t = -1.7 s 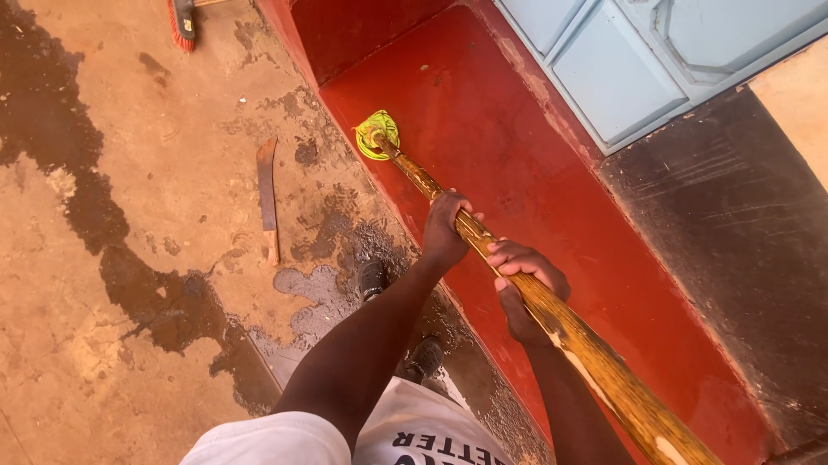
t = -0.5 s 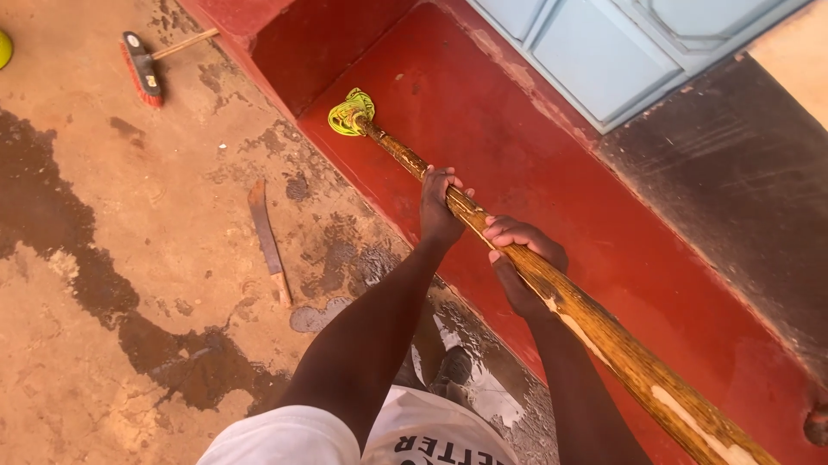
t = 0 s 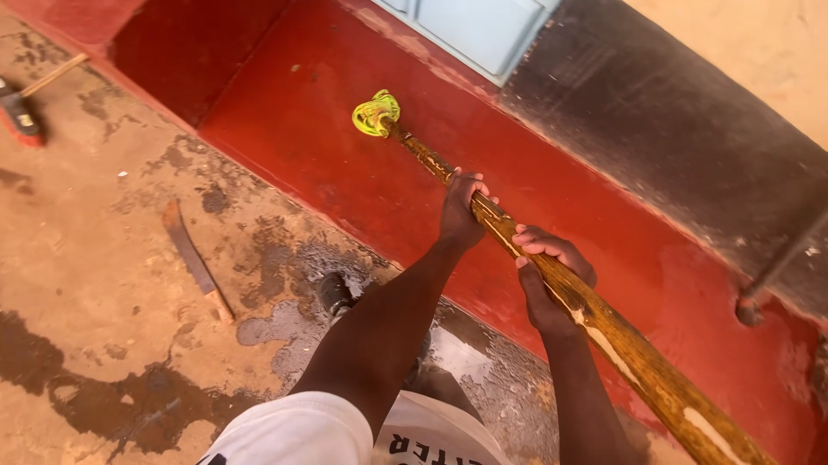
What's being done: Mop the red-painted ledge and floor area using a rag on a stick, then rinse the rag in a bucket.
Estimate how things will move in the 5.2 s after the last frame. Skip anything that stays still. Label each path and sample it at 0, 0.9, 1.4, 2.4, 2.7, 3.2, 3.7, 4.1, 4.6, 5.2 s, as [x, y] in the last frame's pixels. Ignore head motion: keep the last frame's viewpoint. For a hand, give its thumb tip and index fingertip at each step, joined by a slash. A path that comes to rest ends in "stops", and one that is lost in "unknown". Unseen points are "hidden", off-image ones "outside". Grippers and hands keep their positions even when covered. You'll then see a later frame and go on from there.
wooden stick mop with green rag: [537, 258] [517, 266] [507, 231] [584, 263] [578, 251] [578, 262] [565, 303] [575, 319] [633, 355] [697, 387]
left hand: [493, 198]/[482, 193] [472, 195]/[473, 186] [454, 208]/[456, 196] [528, 237]/[529, 226] [520, 235]/[520, 224] [515, 240]/[514, 225] [445, 233]/[442, 243] [476, 244]/[474, 254] [525, 266]/[516, 278] [604, 319]/[598, 326]
right hand: [521, 256]/[527, 247] [493, 244]/[500, 231] [525, 239]/[525, 230] [617, 273]/[619, 265] [626, 255]/[624, 252] [512, 262]/[534, 240] [509, 262]/[518, 250] [510, 281]/[532, 268] [617, 328]/[618, 319] [619, 321]/[610, 323]

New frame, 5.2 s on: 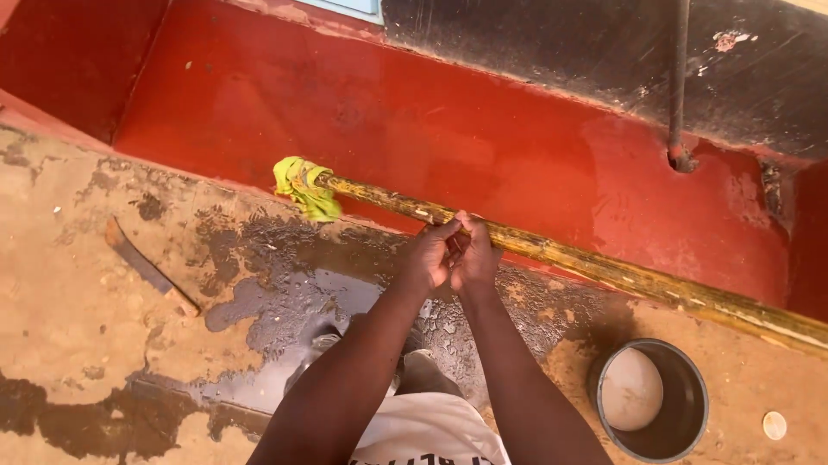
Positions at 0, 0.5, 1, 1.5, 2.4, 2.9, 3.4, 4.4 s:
wooden stick mop with green rag: [550, 252] [576, 251] [590, 295] [672, 404] outside outside outside outside
left hand: [454, 219]/[456, 227] [386, 226]/[392, 237] [455, 274]/[464, 287] [412, 356]/[434, 350] outside outside outside outside
right hand: [465, 216]/[464, 220] [545, 244]/[545, 235] [490, 301]/[505, 295] [607, 379]/[601, 374] outside outside outside outside

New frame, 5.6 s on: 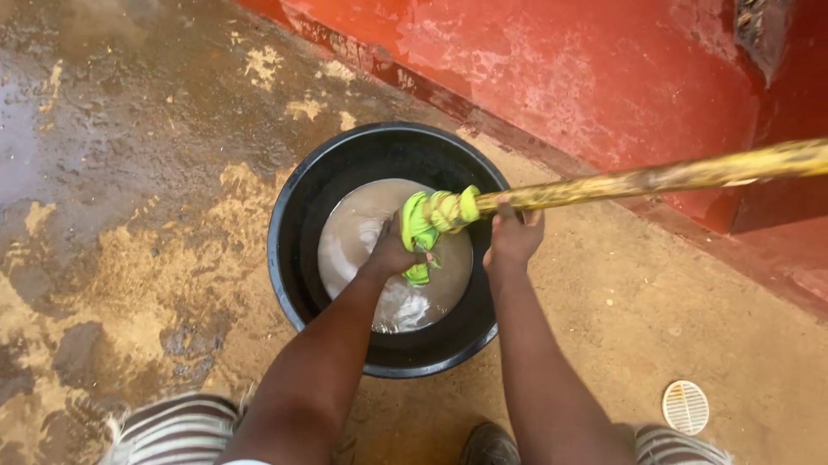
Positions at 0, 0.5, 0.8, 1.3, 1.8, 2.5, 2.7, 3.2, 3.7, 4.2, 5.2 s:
wooden stick mop with green rag: [615, 185] [582, 245] [566, 265] [569, 281] [571, 291] [563, 293] [570, 289] [573, 285] [569, 263] [556, 256] [561, 256]
left hand: [431, 259]/[405, 206] [401, 275]/[366, 262] [400, 278]/[373, 253] [401, 276]/[382, 258] [383, 240]/[397, 253] [401, 222]/[400, 223] [420, 241]/[412, 238] [425, 249]/[413, 243] [398, 245]/[389, 250] [376, 244]/[388, 248] [402, 252]/[361, 243]
right hand: [501, 202]/[519, 199] [410, 290]/[430, 256] [393, 312]/[408, 272] [408, 304]/[427, 270] [381, 286]/[385, 281] [390, 259]/[394, 273] [421, 259]/[436, 269] [396, 310]/[410, 269] [427, 286]/[441, 263] [353, 273]/[361, 273] [434, 254]/[455, 252]

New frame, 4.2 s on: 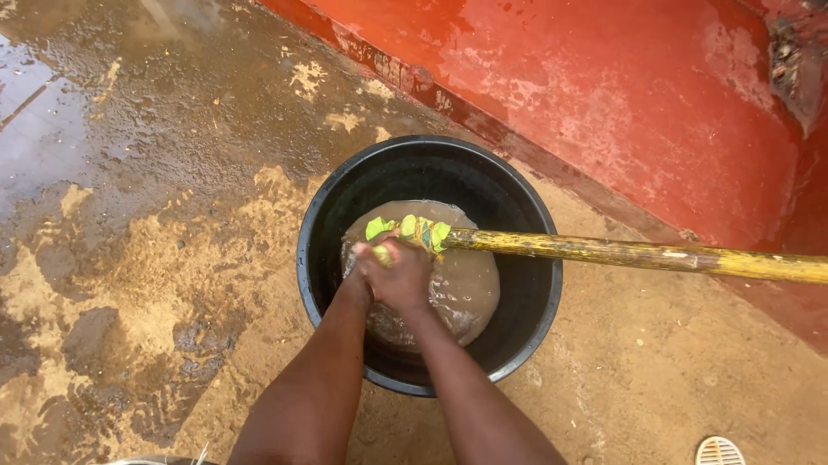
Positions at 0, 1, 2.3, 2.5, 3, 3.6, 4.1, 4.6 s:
wooden stick mop with green rag: [598, 252] [598, 261] [599, 257] [598, 247] [600, 238] [605, 286] [621, 311] [601, 314]
left hand: [390, 231]/[401, 239] [417, 245]/[372, 232] [398, 187]/[422, 205] [413, 182]/[416, 226] [432, 180]/[402, 185] [444, 233]/[422, 228] [432, 223]/[440, 235] [423, 219]/[427, 222]
right hand: [361, 252]/[370, 255] [451, 253]/[474, 254] [379, 233]/[402, 257] [405, 219]/[415, 240] [443, 235]/[460, 234] [418, 258]/[412, 254] [433, 221]/[425, 244] [442, 265]/[425, 283]

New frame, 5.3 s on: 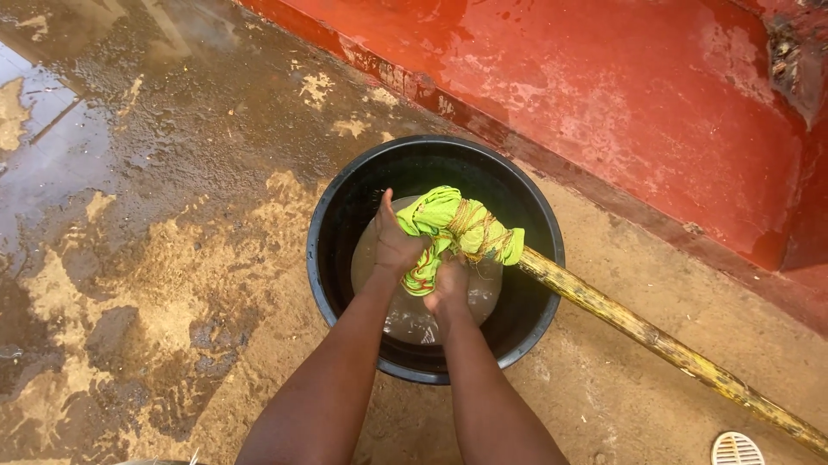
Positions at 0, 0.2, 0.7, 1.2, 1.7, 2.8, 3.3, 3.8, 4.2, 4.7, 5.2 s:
wooden stick mop with green rag: [613, 315] [617, 322] [612, 320] [612, 311] [609, 301] [614, 287] [613, 279] [609, 270] [610, 266] [611, 261] [607, 258]
left hand: [424, 237]/[387, 188] [462, 251]/[452, 218] [440, 241]/[439, 242] [433, 232]/[394, 190] [446, 212]/[427, 201] [452, 186]/[433, 182] [436, 176]/[438, 167] [441, 173]/[435, 160] [441, 168]/[433, 168] [405, 145]/[396, 139] [441, 183]/[445, 155]
right hand: [444, 249]/[448, 240] [447, 252]/[449, 243] [419, 267]/[426, 249] [439, 247]/[431, 250] [416, 234]/[408, 230] [413, 228]/[417, 224] [421, 217]/[443, 202] [456, 195]/[433, 189] [456, 182]/[436, 187] [461, 182]/[448, 192] [457, 187]/[441, 186]

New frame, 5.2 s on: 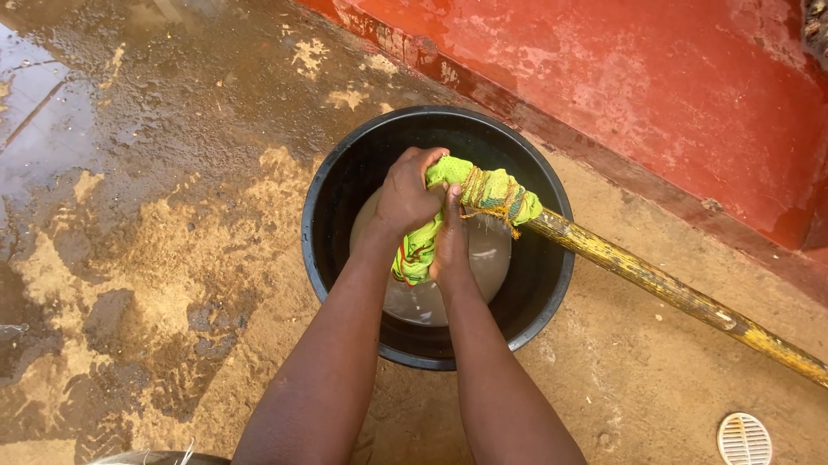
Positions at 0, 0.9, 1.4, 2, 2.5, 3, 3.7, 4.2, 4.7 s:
left hand: [441, 183]/[445, 152] [447, 182]/[436, 167] [432, 183]/[433, 170] [438, 183]/[434, 183] [447, 157]/[447, 166] [462, 181]/[450, 168] [454, 172]/[429, 167] [429, 170]/[437, 166] [423, 165]/[427, 153]

